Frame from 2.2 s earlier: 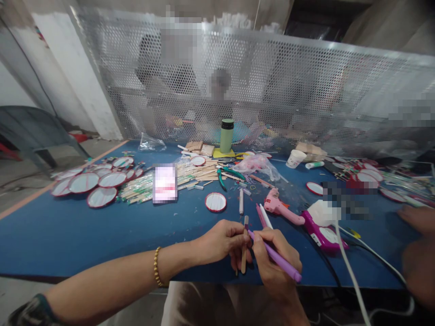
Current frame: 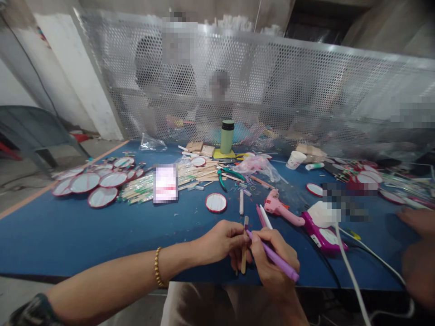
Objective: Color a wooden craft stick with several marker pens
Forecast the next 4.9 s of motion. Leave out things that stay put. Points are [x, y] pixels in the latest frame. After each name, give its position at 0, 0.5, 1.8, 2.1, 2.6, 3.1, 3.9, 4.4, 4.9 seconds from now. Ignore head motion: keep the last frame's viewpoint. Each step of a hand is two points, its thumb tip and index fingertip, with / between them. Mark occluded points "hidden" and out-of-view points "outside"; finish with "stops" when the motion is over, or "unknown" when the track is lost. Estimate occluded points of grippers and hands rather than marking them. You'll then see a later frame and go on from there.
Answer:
wooden craft stick: [245, 245] [245, 245] [242, 241] [239, 239] stops
purple marker pen: [273, 255] [274, 256] [276, 256] [271, 245] [276, 236] [270, 240] [266, 242] stops
left hand: [260, 234]/[249, 250] [260, 234]/[249, 250] [257, 232]/[248, 244] [254, 231]/[246, 241] [250, 225]/[241, 237] [254, 228]/[249, 245] stops
right hand: [254, 234]/[250, 239] [255, 234]/[251, 239] [258, 232]/[253, 234] [255, 225]/[251, 229] [255, 217]/[252, 221] [251, 223]/[248, 229] [248, 225]/[244, 232] stops

